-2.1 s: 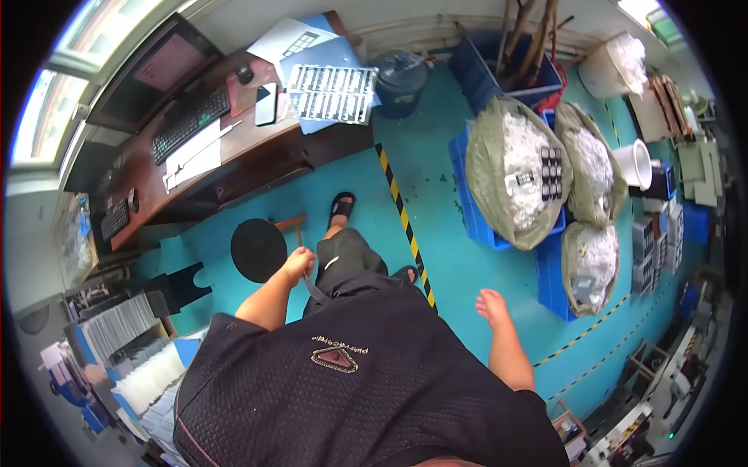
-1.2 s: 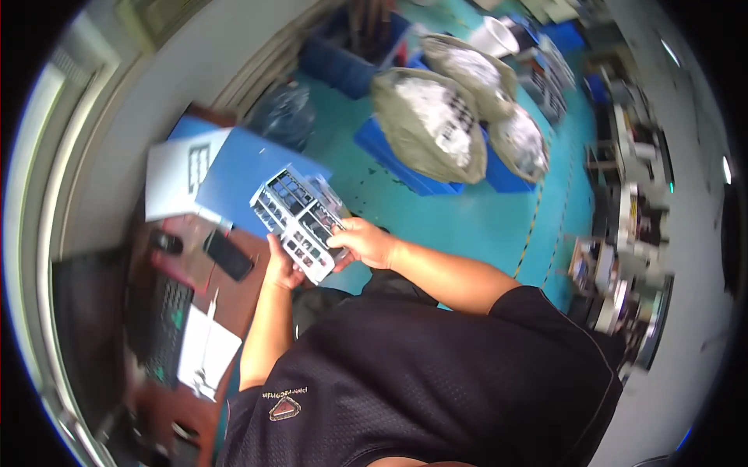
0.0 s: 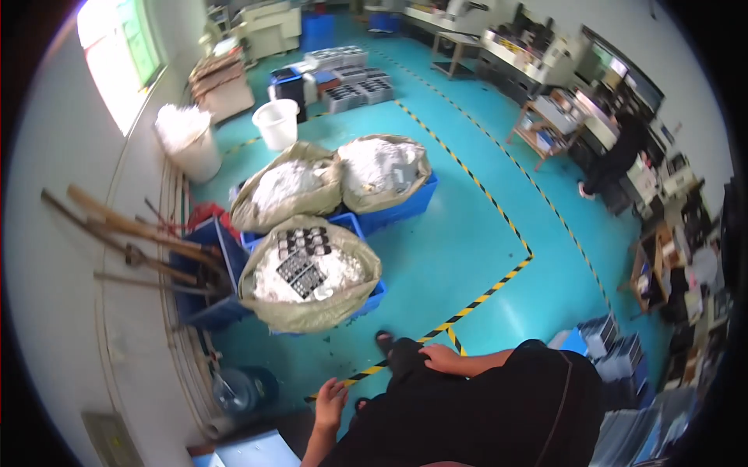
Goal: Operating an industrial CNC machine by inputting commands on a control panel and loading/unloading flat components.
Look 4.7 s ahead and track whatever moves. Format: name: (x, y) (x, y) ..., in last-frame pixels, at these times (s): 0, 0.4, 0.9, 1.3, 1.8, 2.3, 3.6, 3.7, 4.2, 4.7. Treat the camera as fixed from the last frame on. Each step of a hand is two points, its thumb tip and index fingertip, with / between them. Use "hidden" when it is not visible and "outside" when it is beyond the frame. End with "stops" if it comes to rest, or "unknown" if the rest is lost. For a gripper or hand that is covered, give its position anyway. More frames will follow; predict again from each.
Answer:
small dark USB drive: hidden hidden hidden (536, 133) (526, 86) (521, 65) (541, 43) (540, 44) (557, 45) (572, 46)
left hand: (342, 395)/(334, 379) (480, 258)/(487, 250) (536, 188)/(536, 187) (536, 132)/(535, 130) (525, 86)/(524, 85) (517, 63)/(520, 62) (521, 44)/(523, 45) (523, 44)/(525, 45) (525, 48)/(526, 49) (530, 43)/(531, 45)
right hand: (424, 360)/(419, 350) (481, 263)/(477, 272) (538, 193)/(538, 195) (545, 146)/(542, 145) (528, 87)/(524, 89) (523, 65)/(521, 67) (543, 45)/(542, 45) (542, 46)/(541, 46) (563, 47)/(562, 48) (574, 48)/(575, 49)

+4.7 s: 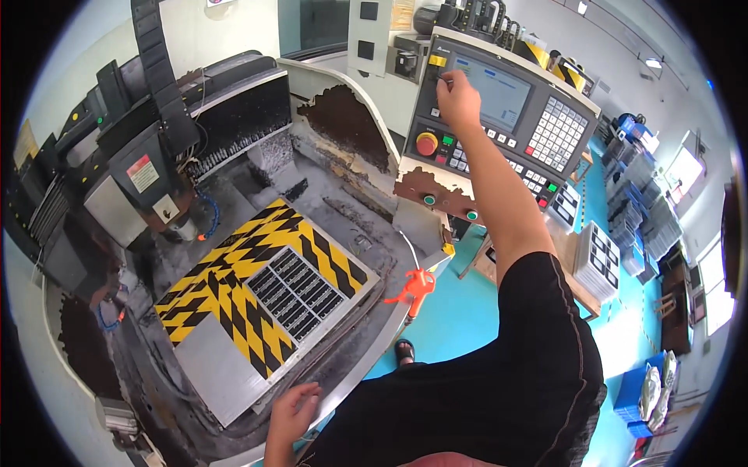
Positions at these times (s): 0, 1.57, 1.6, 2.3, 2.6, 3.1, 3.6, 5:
left hand: (316, 399)/(315, 386) (358, 373)/(360, 359) (363, 369)/(365, 355) (460, 255)/(468, 239) (469, 200)/(480, 179) (461, 179)/(480, 146) stops
right hand: (439, 81)/(445, 77) (539, 127)/(559, 106) (539, 129)/(558, 105) (545, 140)/(555, 104) (583, 136)/(601, 117) (563, 124)/(589, 123) (557, 127)/(602, 130) (556, 164)/(569, 153)

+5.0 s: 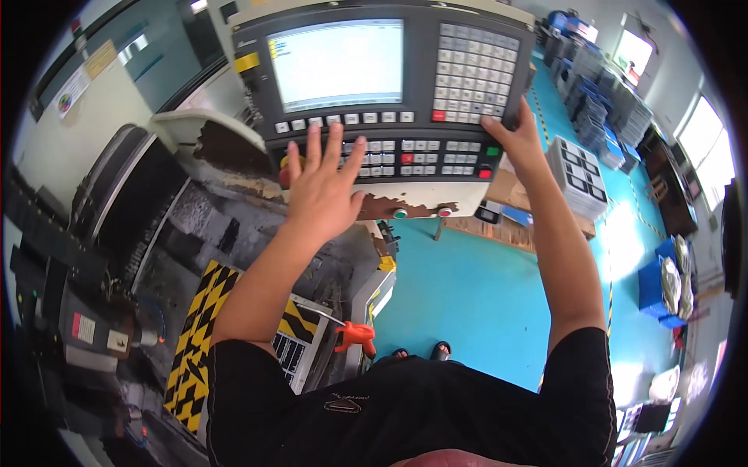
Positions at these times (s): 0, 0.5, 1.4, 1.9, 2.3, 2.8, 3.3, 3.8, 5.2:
left hand: (356, 189)/(362, 141) (359, 189)/(363, 139) (358, 189)/(360, 139) (336, 184)/(331, 129) (328, 180)/(316, 125) (330, 187)/(329, 135) (326, 189)/(329, 139) unknown
right hand: (485, 115)/(500, 88) (484, 116)/(502, 92) (484, 116)/(501, 94) (485, 117)/(500, 94) (491, 115)/(504, 96) (493, 108)/(497, 97) (480, 93)/(495, 93) (492, 108)/(496, 95) (493, 118)/(499, 96)

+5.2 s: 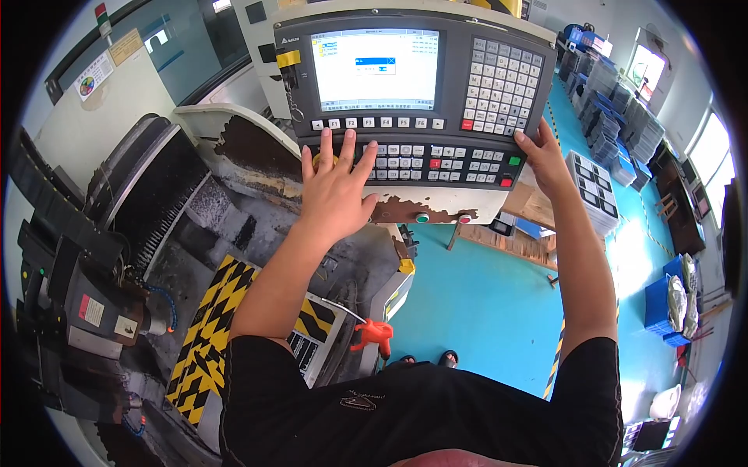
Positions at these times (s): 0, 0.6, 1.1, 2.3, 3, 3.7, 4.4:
right hand: (518, 130)/(523, 110) (517, 131)/(524, 110) (517, 131)/(523, 110) (517, 130)/(522, 110) (517, 130)/(522, 110) (522, 131)/(526, 111) (488, 387)/(496, 388)

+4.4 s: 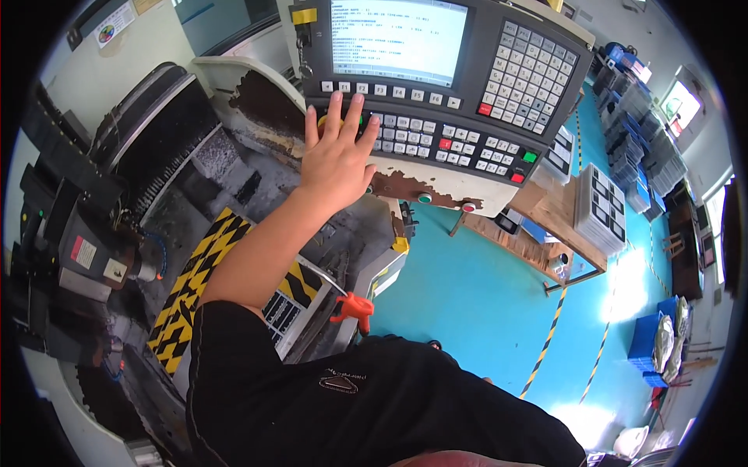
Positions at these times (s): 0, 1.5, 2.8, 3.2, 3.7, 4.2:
orange air blow gun: hidden (302, 288) (339, 439) (324, 462) outside outside
left hand: (371, 162)/(376, 118) outside outside outside outside outside
right hand: (463, 382)/(471, 385) (297, 348)/(290, 335) outside outside outside outside

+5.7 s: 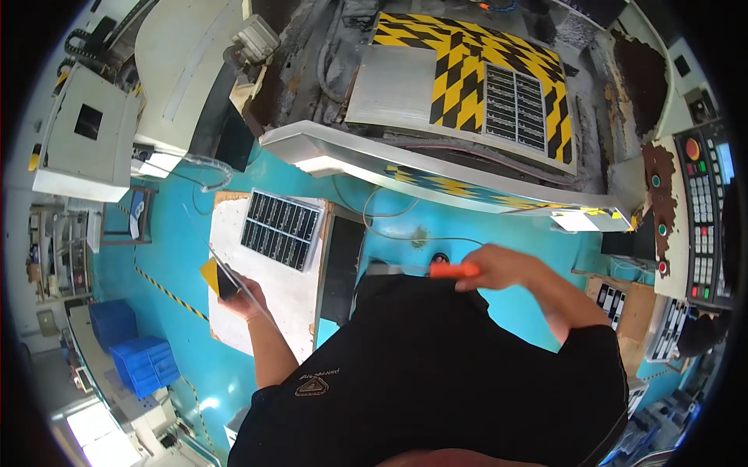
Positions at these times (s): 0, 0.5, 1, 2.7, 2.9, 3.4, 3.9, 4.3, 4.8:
orange air blow gun: (453, 271) (397, 120) (419, 123) (440, 122) (448, 63) (462, 106) (588, 193) stops
yellow and black tape roll: (219, 279) (214, 240) (209, 217) (215, 216) (217, 213) (208, 216) (309, 84) (407, 73) (408, 80)
black printed plastic sheet: (241, 284) (236, 252) (226, 223) (227, 215) (229, 212) (224, 213) (339, 84) (395, 81) (399, 95)
left hand: (216, 289)/(222, 265) (209, 251)/(218, 219) (205, 220)/(216, 205) (206, 216)/(217, 203) (205, 213)/(216, 203) (197, 213)/(208, 199) (279, 62)/(287, 56) (378, 53)/(371, 49) (354, 113)/(371, 89)
right hand: (458, 286)/(467, 276) (412, 143)/(430, 139) (433, 151)/(451, 150) (453, 148)/(467, 147) (444, 89)/(461, 102) (466, 130)/(480, 136) (514, 183)/(522, 180) (429, 93)/(435, 90) (434, 102)/(439, 101)

